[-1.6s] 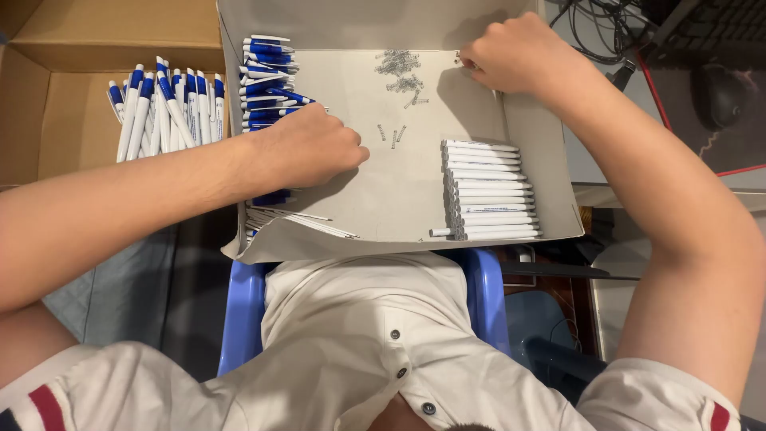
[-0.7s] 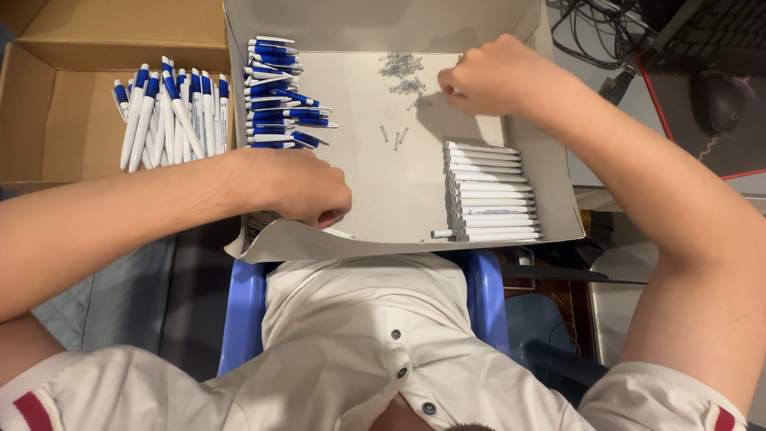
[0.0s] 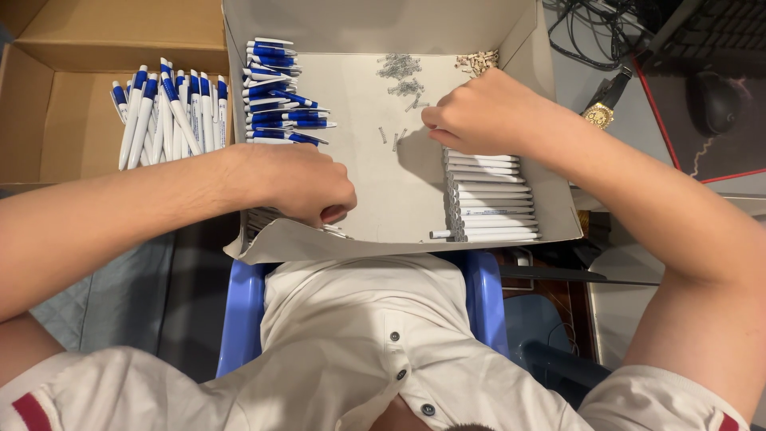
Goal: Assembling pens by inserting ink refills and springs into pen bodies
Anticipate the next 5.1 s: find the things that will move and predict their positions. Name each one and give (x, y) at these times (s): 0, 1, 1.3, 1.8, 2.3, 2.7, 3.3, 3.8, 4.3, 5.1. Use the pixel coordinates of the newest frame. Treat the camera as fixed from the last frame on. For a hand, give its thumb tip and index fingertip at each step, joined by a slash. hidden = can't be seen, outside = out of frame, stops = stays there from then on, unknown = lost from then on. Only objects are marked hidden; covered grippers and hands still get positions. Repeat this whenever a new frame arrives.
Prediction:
thin white ink refill: (333, 227) (414, 181) (415, 176) (415, 166) (410, 167) (410, 171) (409, 176) (407, 173) (409, 176) (391, 189)
left hand: (311, 209)/(312, 219) (413, 178)/(410, 170) (409, 172)/(407, 166) (410, 169)/(406, 156) (395, 166)/(398, 158) (387, 166)/(391, 162) (388, 172)/(389, 169) (383, 168)/(383, 164) (388, 169)/(382, 168) (421, 199)/(424, 194)
right hand: (437, 127)/(459, 125) (422, 182)/(425, 185) (426, 187)/(422, 193) (421, 181)/(417, 189) (437, 187)/(416, 189) (441, 189)/(420, 191) (440, 191)/(420, 192) (445, 189)/(426, 191) (441, 189)/(423, 191) (425, 203)/(430, 203)

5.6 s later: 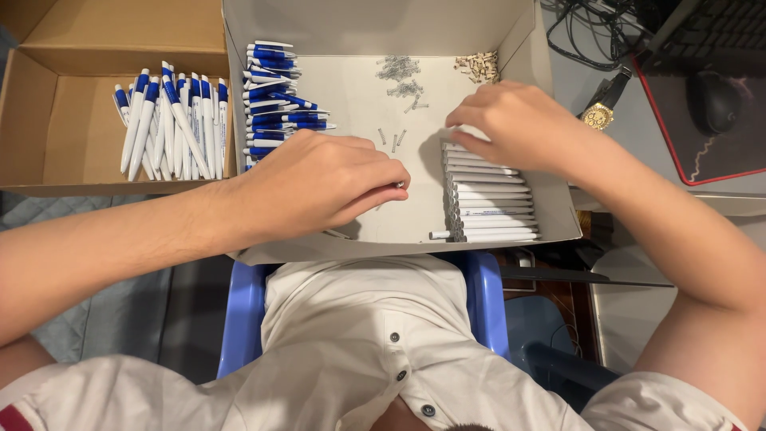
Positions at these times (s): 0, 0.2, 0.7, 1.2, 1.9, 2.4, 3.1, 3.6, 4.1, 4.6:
thin white ink refill: (389, 188) (392, 187) (392, 194) (364, 196) (362, 191) (364, 192) (400, 198) (400, 198) hidden hidden
white pen barrel: hidden hidden hidden (468, 143) (466, 135) (462, 159) (420, 201) (422, 200) (416, 205) (417, 207)
left hand: (401, 191)/(390, 189) (401, 191)/(390, 187) (392, 194)/(370, 191) (382, 191)/(357, 191) (379, 191)/(372, 182) (381, 187)/(373, 183) (393, 192)/(371, 194) (391, 188)/(369, 193) (392, 184)/(387, 190) (403, 204)/(373, 202)
right hand: (446, 139)/(452, 127) (462, 134)/(461, 123) (473, 136)/(465, 138) (474, 142)/(464, 142) (474, 136)/(476, 132) (455, 152)/(437, 137) (431, 202)/(408, 185) (437, 203)/(413, 186) (428, 212)/(421, 194) (421, 216)/(442, 205)

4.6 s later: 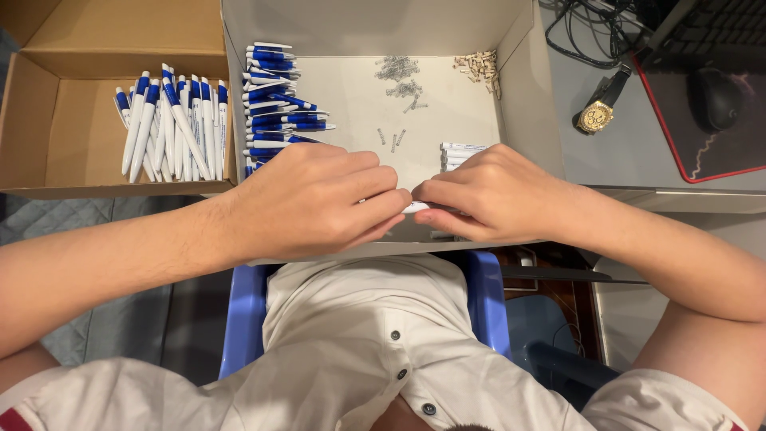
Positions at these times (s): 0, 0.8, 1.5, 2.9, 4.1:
white pen barrel: (415, 207) (418, 208) (403, 205) (379, 189) (383, 191)
left hand: (401, 204)/(371, 202) (383, 210)/(364, 202) (391, 207)/(364, 197) (387, 194)/(364, 198) (388, 199)/(371, 201)
right hand: (420, 216)/(440, 205) (463, 103)/(479, 103) (495, 98)/(502, 100) (505, 89)/(500, 99) (504, 96)/(498, 103)

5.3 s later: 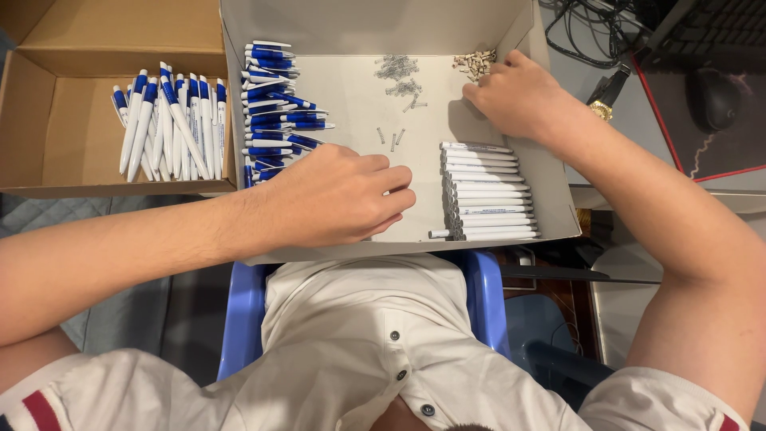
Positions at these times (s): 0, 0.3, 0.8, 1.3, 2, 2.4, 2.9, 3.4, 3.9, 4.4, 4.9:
white pen barrel: (387, 194) (391, 201) (399, 212) (398, 212) (395, 209) (392, 209) (392, 207) (389, 205) hidden hidden hidden
left hand: (395, 200)/(378, 202) (398, 207)/(379, 202) (402, 212)/(382, 202) (401, 217)/(374, 206) (392, 215)/(388, 207) (389, 213)/(381, 206) (388, 214)/(379, 207) (387, 212)/(379, 207) (347, 197)/(345, 183) (286, 156)/(287, 160) (284, 160)/(287, 165)
right hand: (500, 98)/(490, 100) (478, 95)/(479, 91) (449, 117)/(465, 109) (424, 202)/(421, 194) (400, 215)/(414, 214) (399, 213)/(410, 213) (399, 213)/(413, 213) (397, 212)/(400, 212) (405, 205)/(401, 208) (402, 202)/(412, 199) (407, 198)/(408, 196)

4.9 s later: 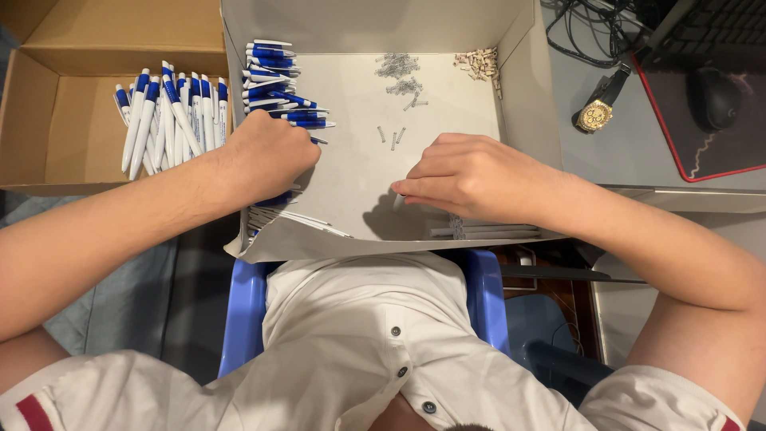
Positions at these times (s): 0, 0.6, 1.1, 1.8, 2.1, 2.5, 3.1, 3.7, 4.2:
blue pen top with white clip: hidden hidden (324, 146) (370, 200) (356, 185) (390, 195) (400, 192) stops
small white click plunger: (397, 200) (396, 196) (420, 180) hidden hidden hidden (418, 194) (418, 192) hidden
left hand: (283, 158)/(285, 163) (302, 161)/(315, 157) (327, 174)/(348, 155) (352, 208)/(367, 192) (363, 201)/(385, 188) (382, 199)/(391, 192) (391, 198)/(400, 184) stops
right hand: (404, 195)/(405, 192) (401, 193)/(398, 185) (427, 177)/(415, 166) (503, 177)/(483, 177) (453, 188)/(436, 186) (451, 182)/(435, 185) (427, 189)/(422, 196) stops

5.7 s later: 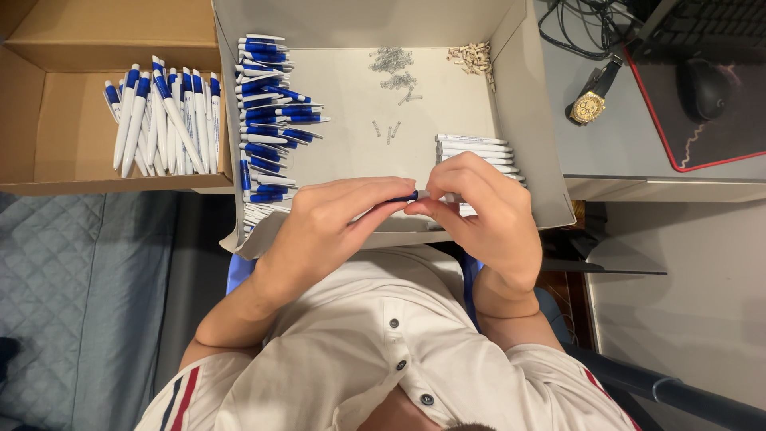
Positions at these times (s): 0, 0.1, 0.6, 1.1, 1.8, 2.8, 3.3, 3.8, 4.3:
white pen barrel: (429, 195) (429, 195) (421, 193) (421, 196) (426, 187) (427, 191) (434, 176) (436, 176) (430, 182)
blue pen top with white clip: (405, 196) (405, 196) (406, 197) (396, 193) (361, 191) (359, 195) (350, 183) (357, 181) (360, 190)
left hand: (399, 206)/(408, 191) (399, 206)/(408, 190) (400, 203)/(410, 191) (395, 195)/(405, 183) (381, 199)/(387, 184) (386, 205)/(391, 186) (371, 183)/(379, 179) (375, 188)/(389, 165) (386, 197)/(399, 171)
right hand: (410, 198)/(435, 200) (411, 198)/(436, 200) (402, 198)/(433, 196) (404, 202)/(419, 190) (477, 172)/(459, 175) (475, 187)/(469, 196) (467, 173)/(476, 161) (480, 169)/(478, 168) (484, 176)/(476, 179)

